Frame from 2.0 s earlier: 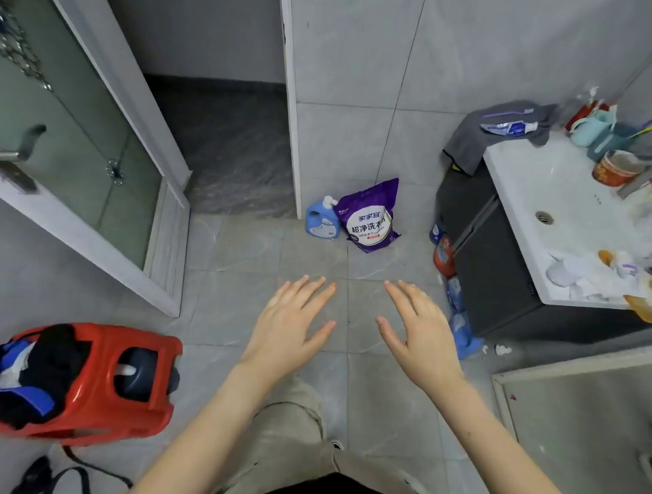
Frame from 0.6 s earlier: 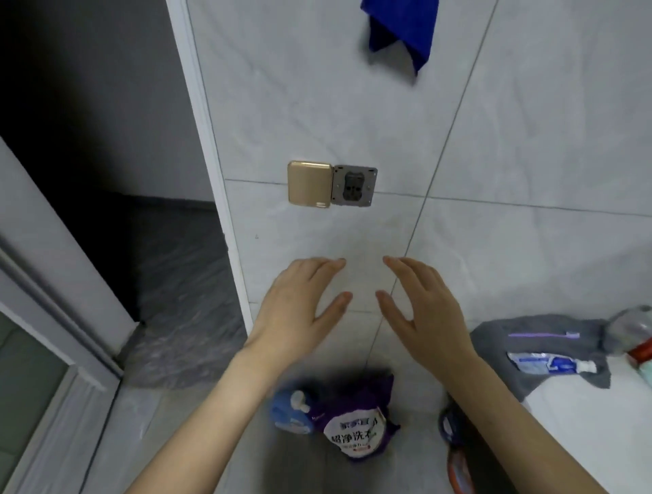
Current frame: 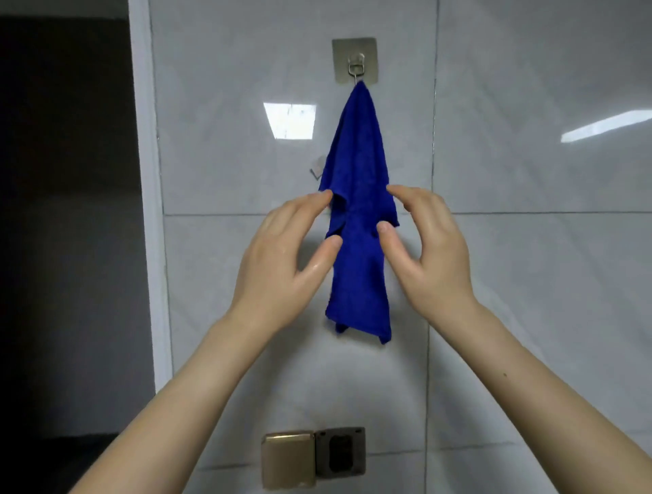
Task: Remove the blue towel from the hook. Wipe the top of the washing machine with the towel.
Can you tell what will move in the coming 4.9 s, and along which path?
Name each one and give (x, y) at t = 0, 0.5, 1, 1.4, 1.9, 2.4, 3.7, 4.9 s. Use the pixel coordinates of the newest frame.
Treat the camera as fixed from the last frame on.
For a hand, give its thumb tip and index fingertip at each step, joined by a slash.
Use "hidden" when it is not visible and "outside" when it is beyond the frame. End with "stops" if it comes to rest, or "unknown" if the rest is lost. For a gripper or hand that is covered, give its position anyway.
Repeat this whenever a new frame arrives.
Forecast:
blue towel: (360, 219) (352, 216) (358, 192) (383, 262) outside outside hidden hidden
left hand: (332, 234)/(329, 195) (300, 218)/(291, 178) (300, 220)/(291, 179) (292, 227)/(289, 189) (281, 413)/(282, 382) outside unknown
right hand: (386, 224)/(390, 190) (335, 155)/(371, 113) (358, 126)/(376, 90) (366, 171)/(386, 119) (376, 482)/(391, 430) outside unknown

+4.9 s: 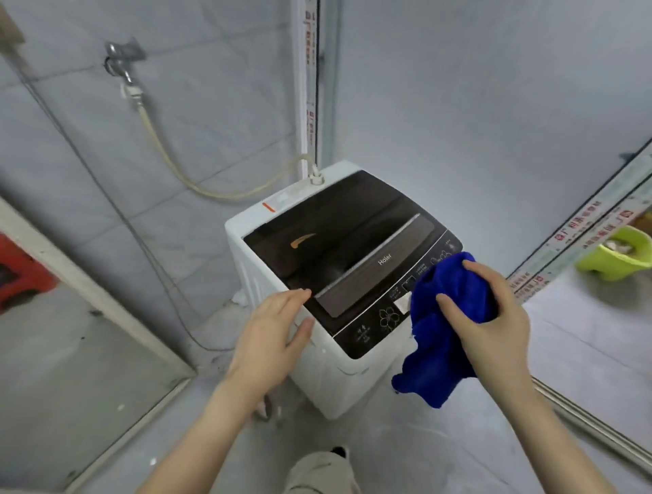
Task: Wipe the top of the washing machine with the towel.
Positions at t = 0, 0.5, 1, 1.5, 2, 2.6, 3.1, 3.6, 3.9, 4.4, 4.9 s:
blue towel: (440, 328) (415, 189) (369, 201) (360, 213) (343, 219) (352, 234) (347, 239) (343, 241) (329, 237) (331, 237) (351, 230)
left hand: (311, 317)/(309, 292) (329, 229)/(320, 221) (333, 234)/(315, 235) (314, 262)/(292, 260) (310, 267)/(290, 261) (309, 270)/(290, 262) (308, 270)/(289, 261) (304, 277)/(285, 268) (305, 276)/(285, 269) (304, 277)/(286, 269) (313, 297)/(292, 293)
right hand: (441, 299)/(462, 265) (409, 171)/(412, 143) (353, 191)/(339, 177) (322, 211)/(305, 202) (303, 213)/(287, 211) (326, 239)/(308, 240) (323, 244)/(305, 246) (322, 246)/(304, 248) (290, 228)/(275, 225) (294, 226)/(279, 221) (334, 228)/(318, 225)

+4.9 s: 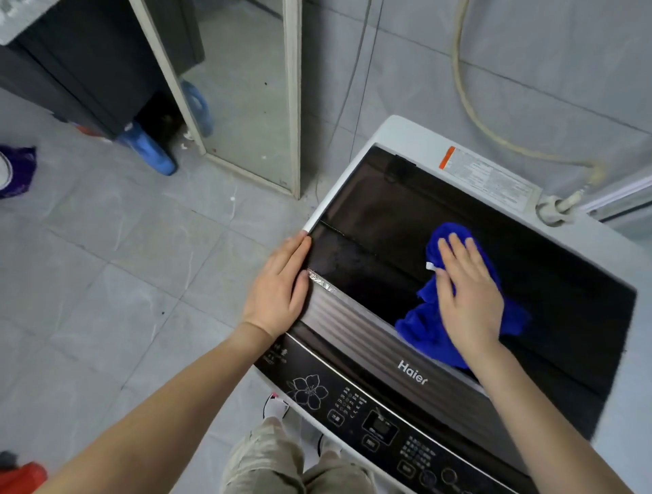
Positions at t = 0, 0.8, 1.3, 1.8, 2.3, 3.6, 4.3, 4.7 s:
blue towel: (451, 300) (401, 279) (410, 263) (417, 218) (394, 211) (374, 252) (325, 315) (341, 300)
left hand: (305, 269)/(306, 239) (291, 271)/(295, 241) (347, 217)/(338, 192) (361, 198)/(353, 166) (357, 200)/(351, 169) (295, 285)/(292, 253) (252, 349)/(246, 316) (253, 350)/(249, 321)
right hand: (440, 269)/(439, 242) (367, 233)/(352, 212) (384, 207)/(374, 185) (416, 148)/(413, 126) (380, 141)/(377, 118) (340, 208)/(332, 186) (265, 315)/(257, 302) (291, 275)/(285, 252)

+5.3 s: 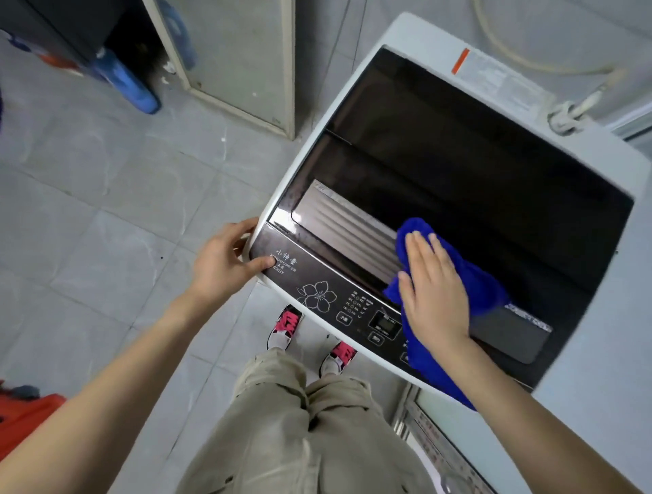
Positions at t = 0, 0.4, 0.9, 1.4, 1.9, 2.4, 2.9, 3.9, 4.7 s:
blue towel: (443, 306) (338, 249) (317, 261) (431, 348) (508, 319) (460, 236) (580, 256) (488, 242) (448, 219)
left hand: (277, 263)/(265, 221) (267, 265)/(260, 225) (237, 260)/(244, 236) (255, 277)/(259, 248) (324, 281)/(322, 243) (381, 206)/(370, 169) (366, 196)/(367, 162) (364, 197)/(367, 164) (359, 198)/(364, 165)
right hand: (404, 270)/(412, 239) (292, 240)/(281, 204) (269, 263)/(250, 239) (396, 355)/(374, 334) (478, 279)/(471, 250) (411, 205)/(405, 170) (548, 216)/(555, 181) (438, 227)/(427, 194) (394, 201)/(396, 154)

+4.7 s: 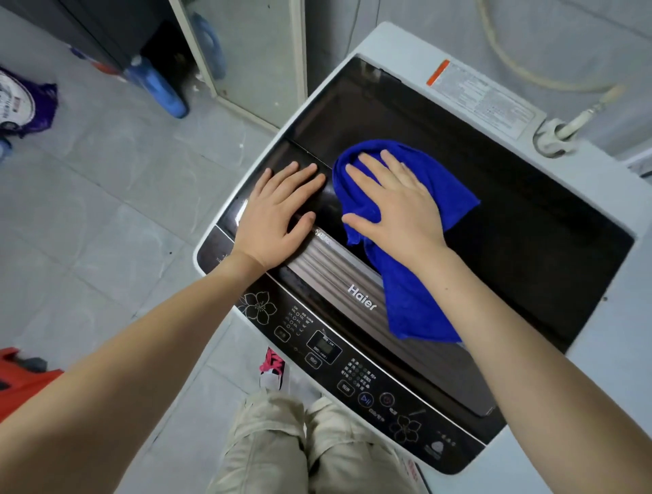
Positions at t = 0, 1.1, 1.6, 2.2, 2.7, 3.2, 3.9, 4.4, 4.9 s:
blue towel: (405, 239) (395, 229) (397, 247) (378, 259) (447, 218) (456, 155) (505, 248) (534, 226) (588, 256)
left hand: (310, 209)/(319, 174) (292, 202)/(300, 167) (291, 203)/(300, 168) (291, 204)/(300, 169) (313, 186)/(319, 154) (344, 144)/(353, 114) stops
right hand: (348, 214)/(355, 165) (342, 214)/(356, 162) (373, 243)/(364, 201) (346, 249)/(335, 219) (416, 167)/(459, 125) (441, 99)/(463, 62) (492, 206)/(509, 172) (576, 165)/(597, 141) (581, 203)/(591, 173)

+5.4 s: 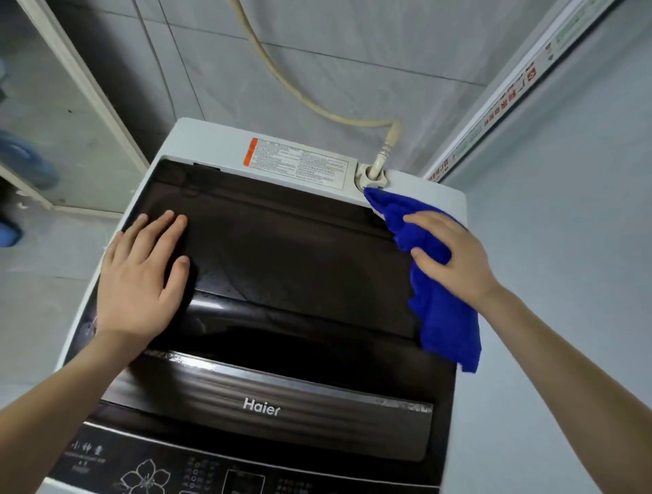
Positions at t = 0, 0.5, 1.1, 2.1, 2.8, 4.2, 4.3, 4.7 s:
blue towel: (438, 280) (330, 264) (277, 225) (130, 336) (121, 329) (97, 318) (97, 318) (78, 340)
left hand: (180, 255)/(177, 218) (181, 254)/(179, 217) (94, 371)/(86, 330) (63, 447)/(47, 427) (20, 325)/(24, 310) (111, 238)/(150, 217) (120, 238)/(157, 221) (123, 240)/(161, 222)
right hand: (414, 248)/(407, 218) (285, 245)/(273, 208) (222, 200)/(211, 166) (62, 314)/(57, 294) (99, 277)/(131, 242) (103, 272)/(153, 271) (100, 271)/(147, 267) (83, 296)/(126, 290)

